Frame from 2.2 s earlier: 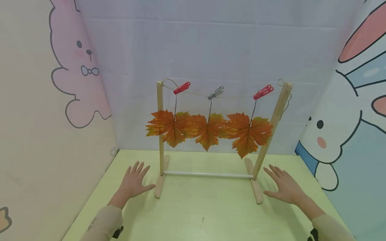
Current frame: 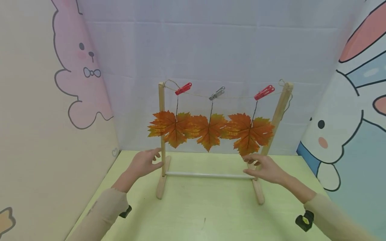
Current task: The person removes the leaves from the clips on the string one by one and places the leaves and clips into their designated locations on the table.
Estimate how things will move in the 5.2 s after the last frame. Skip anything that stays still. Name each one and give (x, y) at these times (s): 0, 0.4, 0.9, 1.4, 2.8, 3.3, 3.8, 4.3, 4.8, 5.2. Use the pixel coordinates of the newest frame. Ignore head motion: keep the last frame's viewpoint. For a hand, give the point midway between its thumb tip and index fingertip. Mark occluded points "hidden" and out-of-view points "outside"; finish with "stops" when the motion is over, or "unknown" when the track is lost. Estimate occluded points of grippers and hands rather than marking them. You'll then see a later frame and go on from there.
left hand: (162, 158) (165, 143) (170, 129) (173, 117) (177, 106) stops
right hand: (242, 165) (240, 159) (239, 151) (237, 146) (230, 130) (227, 122) (212, 111) (200, 99) (194, 92) (192, 88)

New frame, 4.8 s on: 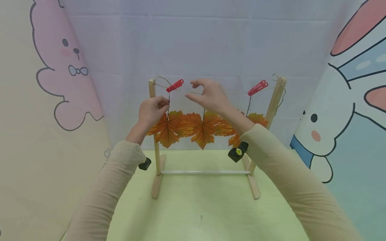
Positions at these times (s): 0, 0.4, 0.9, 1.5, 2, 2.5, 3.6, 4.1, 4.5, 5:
orange maple leaf: (168, 128) (168, 128) (168, 128) (169, 127) (168, 126) (166, 128) (158, 143) (158, 149) (155, 155) (150, 164)
red clothespin: (175, 86) (175, 86) (175, 86) (175, 86) (174, 87) (176, 85) (183, 94) (195, 105) (205, 112) (216, 123)
left hand: (168, 105) (169, 105) (169, 105) (169, 104) (168, 104) (168, 105) (165, 114) (164, 121) (163, 129) (159, 139)
right hand: (186, 90) (184, 85) (180, 83) (178, 84) (177, 85) (178, 82) (187, 94) (199, 104) (208, 113) (219, 123)

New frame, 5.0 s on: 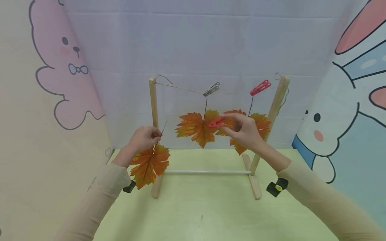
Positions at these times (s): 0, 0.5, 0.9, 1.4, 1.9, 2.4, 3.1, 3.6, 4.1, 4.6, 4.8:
orange maple leaf: (150, 163) (148, 170) (143, 173) (141, 178) (139, 185) (140, 190) (145, 196) (148, 199) (147, 201) (144, 200) (142, 199)
red clothespin: (217, 123) (226, 132) (231, 142) (237, 153) (241, 164) (241, 174) (242, 182) (241, 185) (241, 188) stops
left hand: (160, 138) (158, 145) (155, 149) (152, 155) (152, 161) (153, 167) (156, 176) (159, 178) (159, 182) (157, 183) (158, 185)
right hand: (221, 123) (229, 132) (234, 143) (240, 154) (243, 164) (242, 175) (243, 182) (242, 186) (242, 188) (241, 189) (242, 191)

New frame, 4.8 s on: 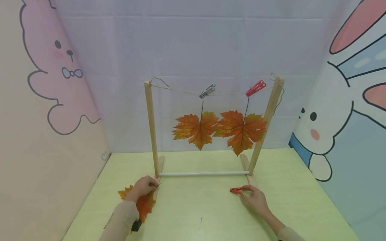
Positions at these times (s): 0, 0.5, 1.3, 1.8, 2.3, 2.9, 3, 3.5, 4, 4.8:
orange maple leaf: (139, 204) (134, 205) (132, 207) (131, 214) stops
left hand: (156, 188) (156, 188) (156, 188) (155, 185) (153, 180) (153, 175) (154, 174) (158, 167) (162, 161) (168, 142)
right hand: (240, 192) (240, 193) (240, 194) (239, 193) (241, 184) (238, 173) (238, 172) (237, 165) (237, 155) (231, 136)

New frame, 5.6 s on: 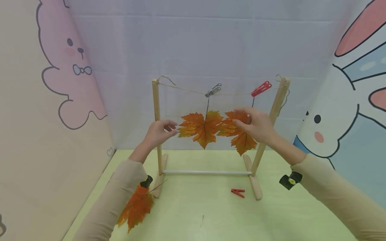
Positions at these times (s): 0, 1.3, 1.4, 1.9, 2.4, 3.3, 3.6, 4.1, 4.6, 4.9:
orange maple leaf: (203, 128) (203, 128) (203, 128) (203, 128) (204, 128) (205, 131) (203, 130) (201, 131) (197, 133) (194, 138)
left hand: (176, 128) (195, 111) (198, 110) (205, 108) (208, 108) (209, 110) (208, 109) (206, 110) (203, 113) (200, 116)
right hand: (233, 117) (225, 93) (225, 92) (221, 90) (217, 89) (215, 86) (215, 86) (215, 86) (218, 83) (219, 84)

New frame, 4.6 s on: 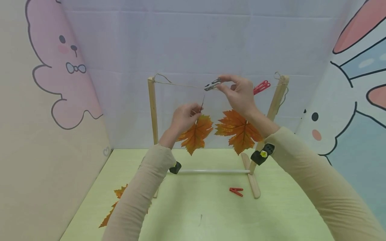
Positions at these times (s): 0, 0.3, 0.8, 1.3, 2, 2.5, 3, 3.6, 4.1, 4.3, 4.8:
orange maple leaf: (195, 133) (192, 137) (186, 143) (182, 148) (175, 156) (170, 161) (168, 166) (162, 174) (161, 184) (160, 188) (158, 193)
gray clothespin: (213, 84) (215, 85) (215, 95) (217, 105) (226, 120) (229, 130) (232, 141) (234, 154) (234, 162) (236, 164) (237, 169)
left hand: (201, 112) (198, 115) (191, 120) (188, 124) (182, 132) (179, 138) (176, 142) (172, 150) (172, 159) (172, 162) (171, 169)
right hand: (216, 81) (218, 82) (219, 92) (221, 104) (230, 121) (232, 130) (234, 140) (236, 154) (237, 161) (238, 163) (238, 169)

